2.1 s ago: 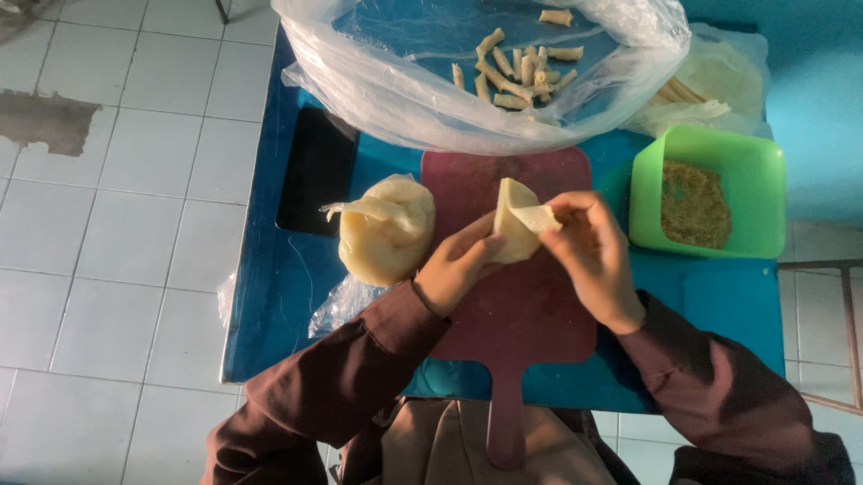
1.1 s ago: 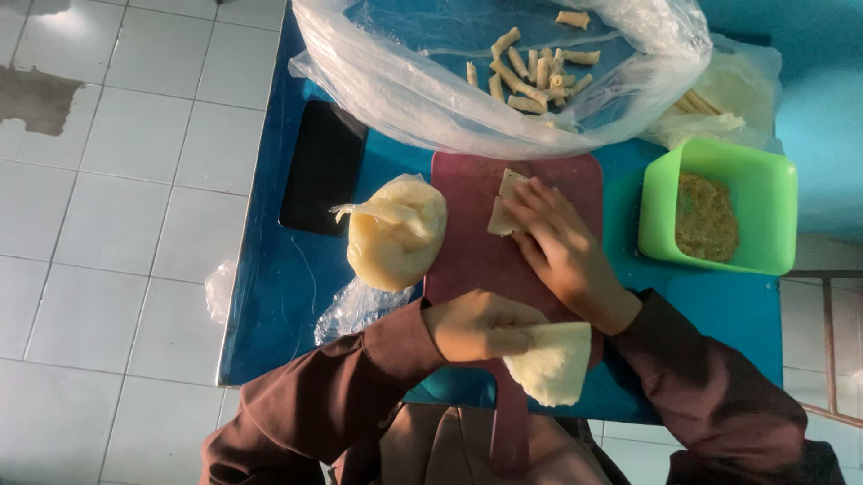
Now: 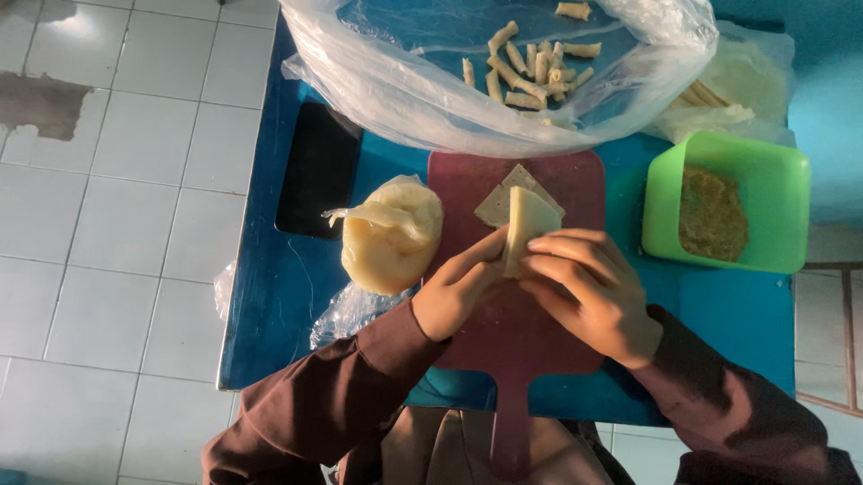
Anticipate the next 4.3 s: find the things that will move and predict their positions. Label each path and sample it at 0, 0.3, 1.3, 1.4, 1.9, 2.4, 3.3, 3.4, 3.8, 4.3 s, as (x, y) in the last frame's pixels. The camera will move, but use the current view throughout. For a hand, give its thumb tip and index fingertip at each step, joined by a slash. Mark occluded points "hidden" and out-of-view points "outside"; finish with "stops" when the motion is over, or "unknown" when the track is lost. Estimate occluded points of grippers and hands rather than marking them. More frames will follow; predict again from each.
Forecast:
stack of pale pastry wrappers: (530, 229) (535, 231) (537, 236) (538, 237) (538, 239) (539, 242) (533, 245) (534, 244) (538, 251) (525, 270)
thin pastry wrapper sheet: hidden hidden hidden hidden hidden hidden hidden hidden (556, 265) (565, 246)
left hand: (498, 268)/(522, 226) (513, 277)/(528, 224) (516, 290)/(531, 225) (519, 296)/(530, 226) (519, 298)/(530, 232) (523, 300)/(534, 230) (525, 291)/(528, 224) (523, 297)/(528, 226) (522, 294)/(531, 229) (520, 275)/(523, 250)
right hand: (534, 283)/(537, 261) (530, 283)/(538, 255) (549, 273)/(548, 267) (550, 275)/(547, 269) (545, 286)/(541, 277) (546, 279)/(551, 274) (532, 296)/(545, 271) (545, 279)/(552, 266) (581, 263)/(577, 252) (596, 213)/(581, 215)

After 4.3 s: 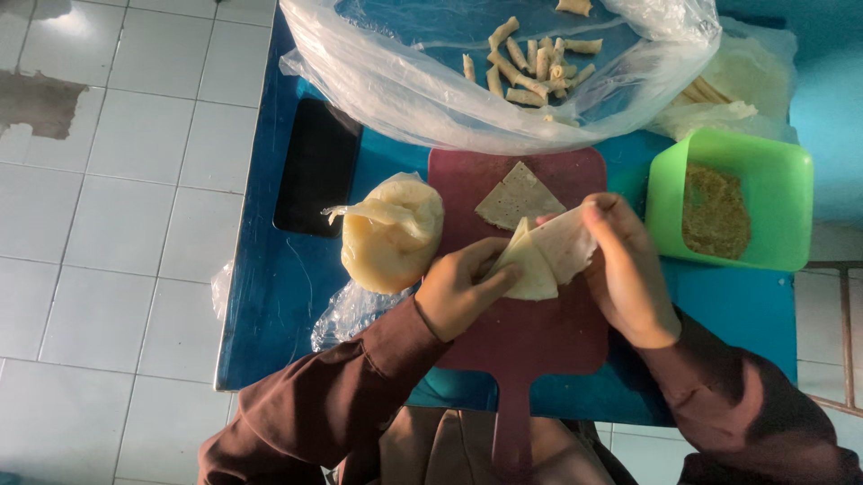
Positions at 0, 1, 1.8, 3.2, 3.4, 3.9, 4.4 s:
stack of pale pastry wrappers: (526, 267) (507, 323) hidden (530, 236) (545, 244) (544, 250) (546, 257)
thin pastry wrapper sheet: (566, 242) (511, 210) (526, 206) (522, 199) stops
left hand: (521, 272)/(523, 247) (499, 290)/(493, 300) (488, 239)/(494, 216) (523, 260)/(519, 217) (527, 277)/(524, 223) stops
right hand: (598, 209)/(582, 211) (530, 242)/(521, 223) (549, 229)/(542, 224) (556, 259)/(558, 244) (564, 244)/(569, 231) (557, 264)/(567, 243) (569, 255)/(562, 246)

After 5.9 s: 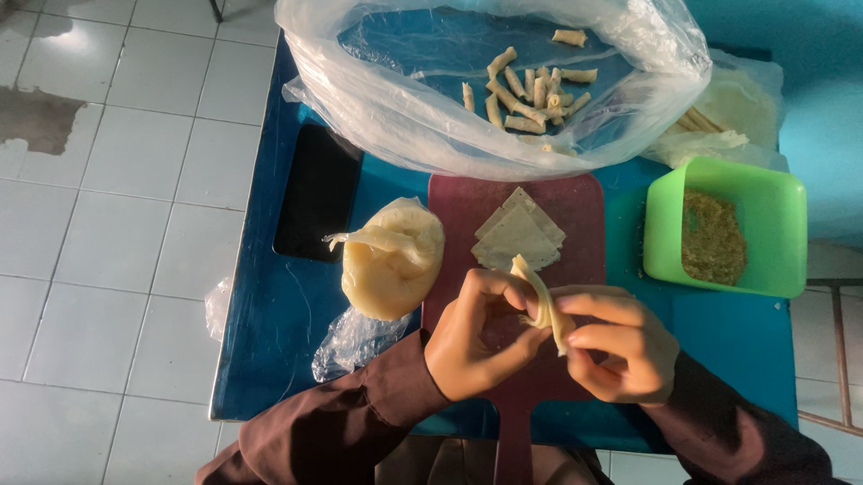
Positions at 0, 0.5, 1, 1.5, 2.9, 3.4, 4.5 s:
stack of pale pastry wrappers: (542, 302) (544, 306) (541, 301) (528, 290) (534, 286) (532, 293) (493, 330)
thin pastry wrapper sheet: hidden hidden hidden hidden hidden (553, 309) (610, 238)
left hand: (542, 337)/(516, 299) (549, 343)/(520, 302) (541, 341)/(517, 296) (542, 331)/(508, 286) (535, 333)/(516, 284) (533, 319)/(506, 277) (481, 290)/(512, 271)
right hand: (564, 334)/(581, 326) (570, 334)/(574, 318) (576, 320)/(572, 320) (561, 321)/(563, 312) (552, 317)/(558, 307) (573, 301)/(566, 300) (644, 220)/(648, 212)

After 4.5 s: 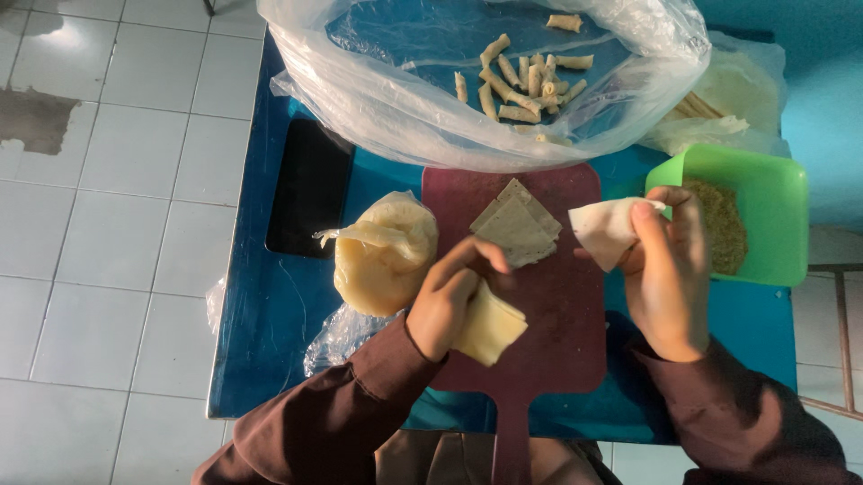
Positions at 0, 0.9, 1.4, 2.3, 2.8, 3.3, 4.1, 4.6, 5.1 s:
stack of pale pastry wrappers: (488, 325) (479, 317) (486, 342) (495, 328) (501, 323) (494, 313) (490, 324) (504, 307) (536, 268)
thin pastry wrapper sheet: (607, 229) (525, 300) (532, 311) (541, 276) (539, 271) (533, 269) (529, 269) (543, 269) (543, 269)
left hand: (476, 284)/(507, 264) (496, 259)/(512, 253) (504, 286)/(503, 294) (511, 274)/(492, 261) (504, 259)/(484, 262) (492, 246)/(469, 252) (493, 261)/(476, 232) (493, 242)/(495, 246) (519, 267)/(529, 243)
right hand: (641, 210)/(646, 202) (541, 279)/(533, 255) (536, 306)/(540, 265) (548, 268)/(555, 249) (549, 260)/(543, 242) (548, 260)/(543, 245) (553, 264)/(538, 246) (551, 284)/(526, 262) (565, 268)/(559, 266)

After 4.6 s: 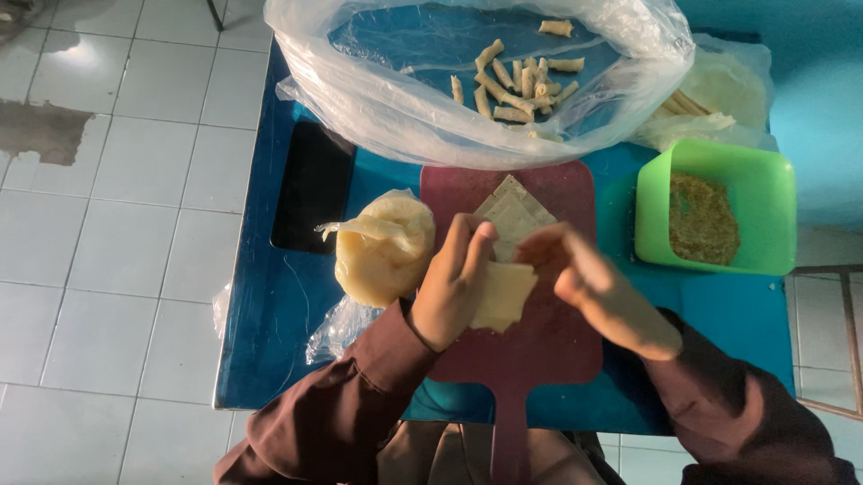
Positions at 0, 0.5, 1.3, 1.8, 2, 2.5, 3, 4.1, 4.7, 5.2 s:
stack of pale pastry wrappers: (500, 295) (530, 257) (530, 250) (504, 247) (508, 272) (479, 316) hidden hidden (501, 316) (532, 258)
thin pastry wrapper sheet: hidden hidden hidden (575, 216) (606, 215) (538, 268) (530, 275) (516, 259) (530, 245) (530, 245)
left hand: (489, 232)/(491, 237) (514, 256)/(524, 234) (517, 270)/(521, 226) (485, 267)/(492, 214) (486, 268)/(503, 220) (519, 280)/(539, 264) (509, 280)/(508, 251) (485, 267)/(485, 252) (504, 280)/(502, 235) (520, 278)/(525, 251)
right hand: (545, 272)/(521, 251) (557, 255)/(550, 251) (553, 258)/(555, 250) (619, 212)/(599, 205) (650, 207)/(634, 194) (571, 245)/(558, 216) (545, 273)/(543, 247) (535, 265)/(531, 250) (546, 273)/(516, 261) (561, 254)/(585, 227)

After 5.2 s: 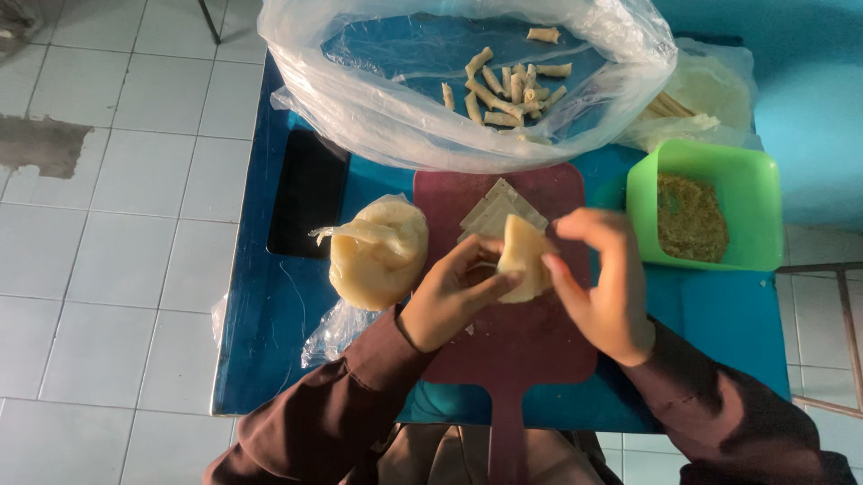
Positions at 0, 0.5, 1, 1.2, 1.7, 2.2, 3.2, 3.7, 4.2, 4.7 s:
stack of pale pastry wrappers: (523, 259) (525, 242) (519, 257) (513, 257) (475, 261) (454, 330) hidden hidden (513, 256) (530, 277)
thin pastry wrapper sheet: hidden hidden (539, 260) (546, 257) (598, 216) (515, 268) (508, 275) (509, 274) (513, 296) (513, 296)
left hand: (513, 278)/(516, 251) (515, 294)/(524, 233) (505, 283)/(513, 246) (496, 279)/(504, 245) (438, 253)/(450, 256) (495, 271)/(515, 250) (485, 273)/(484, 258) (504, 297)/(488, 245) (504, 265)/(501, 249) (511, 277)/(517, 264)
right hand: (552, 253)/(572, 226) (543, 276)/(547, 253) (558, 260)/(554, 251) (574, 248)/(564, 239) (629, 203)/(620, 196) (550, 262)/(554, 250) (532, 287)/(532, 268) (531, 282)/(531, 266) (532, 296)/(531, 278) (549, 275)/(547, 266)

